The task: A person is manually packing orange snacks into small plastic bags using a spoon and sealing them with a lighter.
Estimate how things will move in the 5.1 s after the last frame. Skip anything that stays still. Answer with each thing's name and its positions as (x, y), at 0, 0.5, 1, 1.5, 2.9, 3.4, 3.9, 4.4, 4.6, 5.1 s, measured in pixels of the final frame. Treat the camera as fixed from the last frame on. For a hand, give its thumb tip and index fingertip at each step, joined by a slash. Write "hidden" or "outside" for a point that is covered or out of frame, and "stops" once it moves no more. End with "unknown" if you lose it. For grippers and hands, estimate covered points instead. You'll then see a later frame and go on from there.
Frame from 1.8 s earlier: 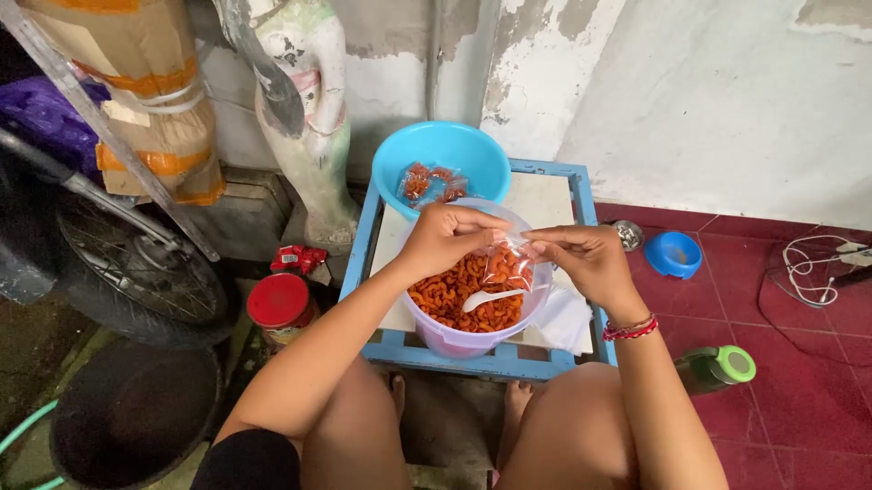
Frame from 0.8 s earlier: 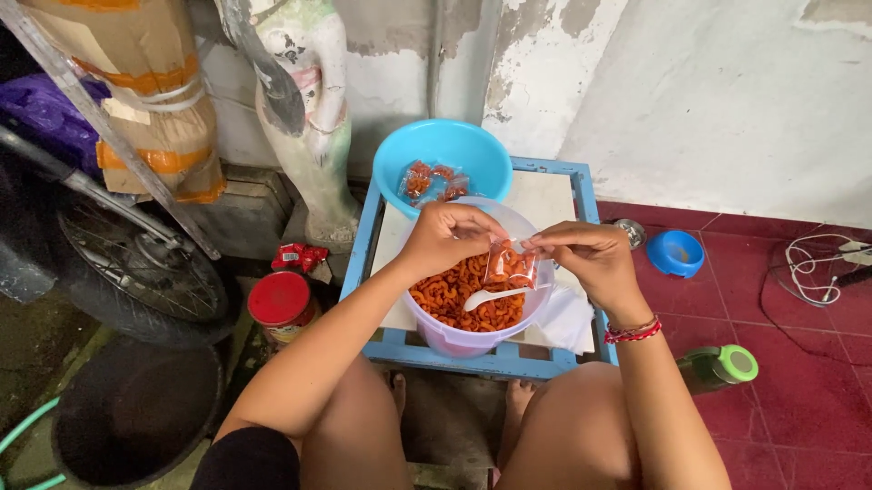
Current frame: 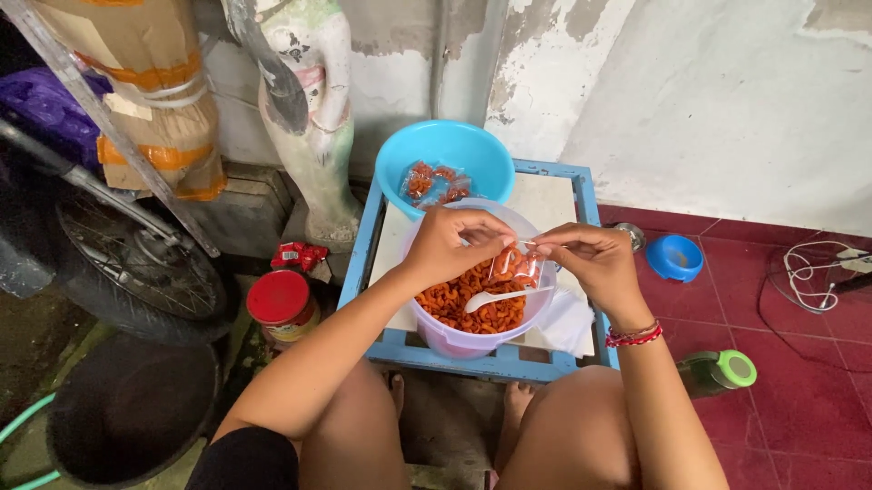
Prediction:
small clear bag filled with orange snacks: (515, 265) (515, 262) (515, 267) (510, 259) (516, 246) (507, 242) (502, 249) (513, 256) (516, 258) (503, 262)
metal stapler with blue tip: hidden hidden hidden hidden hidden (564, 210) (550, 223) (553, 223) (552, 223) (544, 226)
left hand: (503, 242)/(512, 232) (508, 242)/(514, 233) (508, 244)/(519, 241) (499, 237)/(508, 231) (495, 225)/(497, 218) (489, 226)/(493, 219) (493, 226)/(499, 223) (499, 232)/(506, 230) (507, 237)/(509, 219) (515, 264)/(516, 245)
right hand: (542, 249)/(541, 241) (539, 249)/(539, 229) (529, 253)/(527, 248) (533, 247)/(530, 243) (535, 279)/(539, 260) (560, 223)/(577, 209) (532, 242)/(552, 218) (537, 245)/(555, 223) (534, 246)/(552, 219) (528, 252)/(540, 223)

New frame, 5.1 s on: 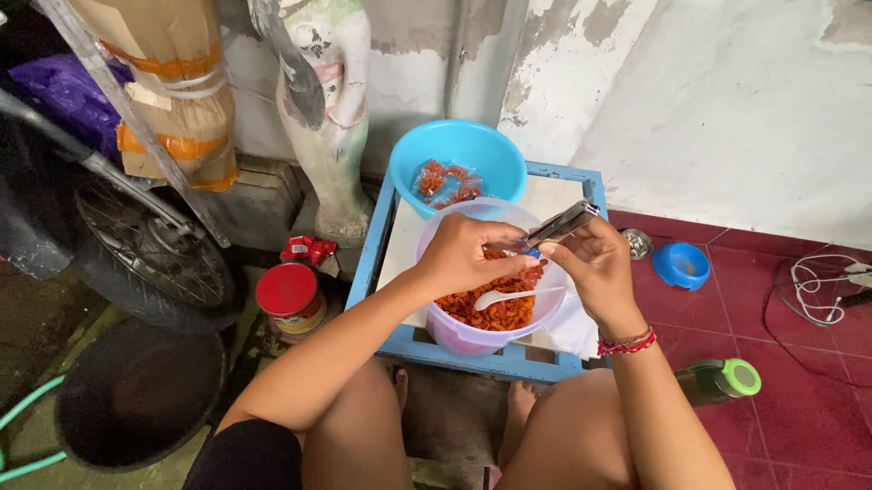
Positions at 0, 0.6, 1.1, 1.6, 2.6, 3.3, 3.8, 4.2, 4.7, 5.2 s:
small clear bag filled with orange snacks: (515, 261) (516, 263) (514, 251) (515, 247) (515, 249) (506, 252) (510, 253) (509, 249) stops
metal stapler with blue tip: (557, 227) (558, 228) (565, 228) (570, 225) (574, 225) (560, 228) (558, 227) (559, 224) (558, 220) (601, 207)
left hand: (528, 263)/(530, 245) (527, 267)/(527, 251) (531, 270)/(528, 235) (522, 255)/(528, 224) (527, 259)/(529, 229) (536, 265)/(532, 247) (536, 269)/(530, 243) (532, 267)/(526, 242) (530, 259)/(524, 242) (531, 263)/(528, 213)
right hand: (540, 252)/(553, 224) (541, 252)/(553, 227) (549, 246)/(567, 223) (557, 247)/(574, 219) (564, 246)/(577, 220) (518, 279)/(529, 241) (522, 277)/(529, 243) (522, 274)/(530, 247) (516, 266)/(522, 236) (590, 218)/(589, 207)

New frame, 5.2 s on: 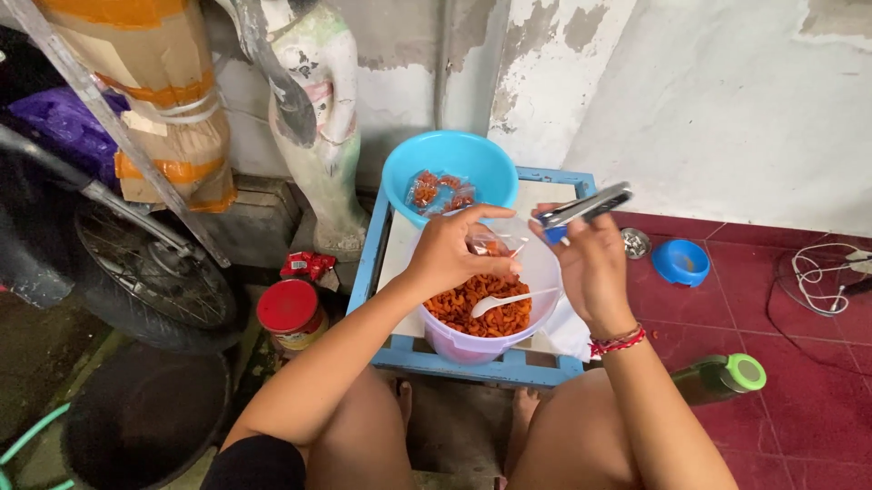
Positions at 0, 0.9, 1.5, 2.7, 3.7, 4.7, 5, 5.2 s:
small clear bag filled with orange snacks: (496, 249) (504, 260) (516, 261) (530, 241) (432, 185) (454, 196) (460, 201) (460, 202)
metal stapler with blue tip: (583, 210) (544, 244) (552, 258) (582, 240) (652, 236) (578, 271) (563, 278) (554, 283)
left hand: (517, 268)/(512, 218) (499, 229)/(487, 252) (503, 234)/(487, 257) (519, 238)/(513, 225) (438, 188)/(430, 183) (446, 184)/(446, 183) (453, 195)/(445, 203) (451, 197)/(446, 203)
right hand: (573, 220)/(572, 210) (513, 244)/(512, 250) (512, 252)/(514, 261) (541, 228)/(537, 239) (625, 233)/(617, 236) (546, 279)/(552, 273) (547, 278)/(554, 281) (550, 279)/(548, 265)

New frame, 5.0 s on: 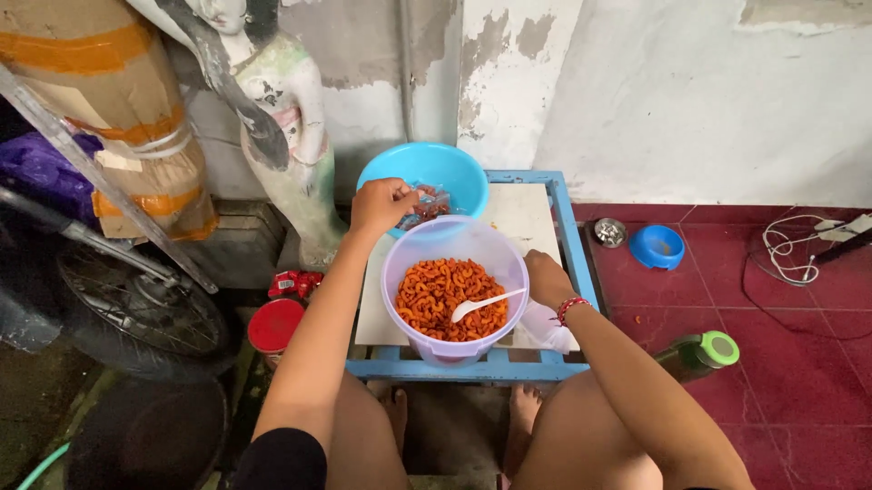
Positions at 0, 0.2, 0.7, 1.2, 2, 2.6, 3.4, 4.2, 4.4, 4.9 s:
small clear bag filled with orange snacks: (424, 203) (422, 204) (409, 204) (410, 202) (417, 218) (399, 208) stops
small empty clear plastic bag: hidden hidden hidden hidden (527, 317) (572, 245) (497, 246) (495, 248) (491, 248) (493, 233)
left hand: (417, 198)/(410, 206) (412, 201)/(410, 206) (393, 203)/(390, 200) (391, 204)/(389, 203) (413, 206)/(415, 205) (468, 249)/(463, 220) (473, 243)/(482, 240) (471, 241)/(485, 235) (468, 238)/(478, 233) (464, 235)/(471, 226)
right hand: (523, 269)/(530, 272) (524, 271)/(522, 257) (537, 332)/(555, 308) (524, 337)/(546, 315) (525, 322)/(539, 315) (571, 236)/(561, 233) (552, 221)/(519, 204) (507, 224)/(500, 233) (498, 229)/(492, 236) (514, 216)/(516, 207)

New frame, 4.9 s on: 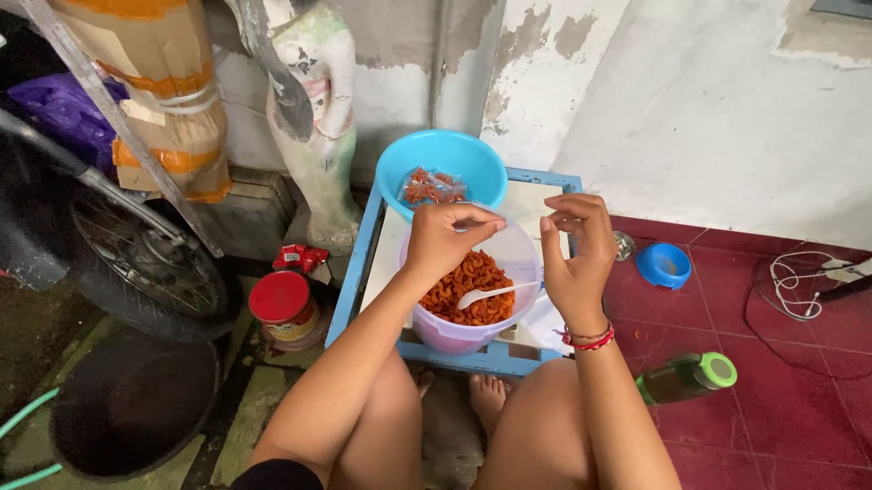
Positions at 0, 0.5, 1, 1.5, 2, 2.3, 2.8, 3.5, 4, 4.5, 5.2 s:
small empty clear plastic bag: (525, 225) (497, 214) (512, 216) (497, 225) (485, 226) (487, 225) (484, 227) (514, 209) (509, 205) (490, 238) (497, 236)
left hand: (493, 224)/(502, 216) (480, 206)/(494, 201) (505, 235)/(510, 215) (478, 204)/(483, 208) (468, 199)/(473, 200) (467, 200)/(470, 197) (468, 199)/(470, 199) (477, 208)/(483, 208) (473, 212)/(479, 212) (475, 251)/(490, 209) (472, 234)/(486, 217)
right hand: (549, 210)/(553, 201) (537, 212)/(502, 207) (547, 225)/(527, 210) (527, 226)/(521, 222) (508, 242)/(510, 215) (507, 245)/(511, 215) (509, 245)/(513, 222) (533, 225)/(544, 199) (527, 227)/(538, 201) (489, 257)/(495, 229) (498, 255)/(503, 231)

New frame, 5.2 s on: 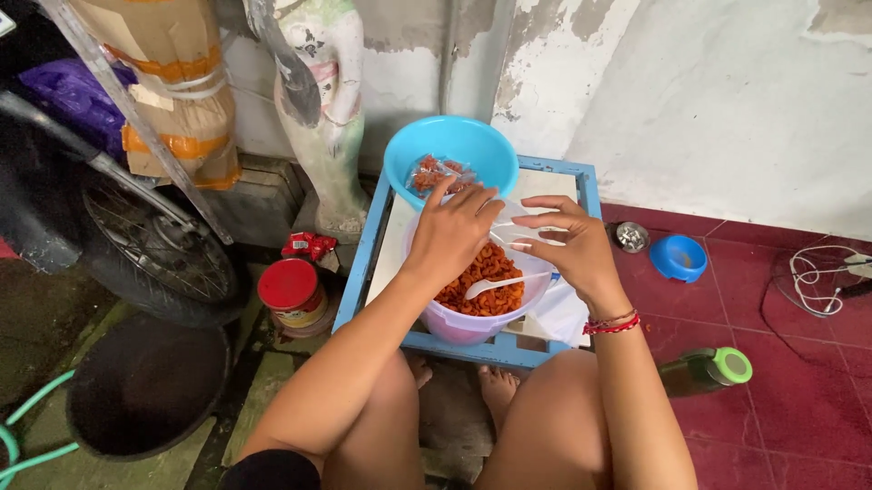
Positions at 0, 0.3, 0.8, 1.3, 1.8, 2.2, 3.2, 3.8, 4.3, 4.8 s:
small empty clear plastic bag: (510, 226) (509, 226) (497, 219) (489, 216) (490, 217) (489, 215) (483, 211) (493, 226) (482, 227) (461, 191)
white plastic spoon: (493, 284) (493, 284) (493, 284) (486, 289) (477, 270) (463, 302) (528, 208) (530, 193) (535, 183) (481, 247)
left hand: (483, 224)/(499, 206) (485, 233)/(498, 201) (475, 220)/(473, 213) (481, 224)/(478, 217) (479, 229)/(478, 220) (477, 228)/(478, 219) (473, 232)/(473, 219) (492, 252)/(489, 236) (490, 245)/(487, 231) (473, 215)/(464, 205)
right hand: (510, 246)/(516, 221) (510, 245)/(514, 220) (525, 233)/(524, 217) (501, 291)/(496, 285) (498, 260)/(496, 265) (478, 292)/(476, 297) (557, 227)/(551, 220) (560, 213)/(557, 204) (563, 210)/(559, 198) (510, 238)/(505, 245)

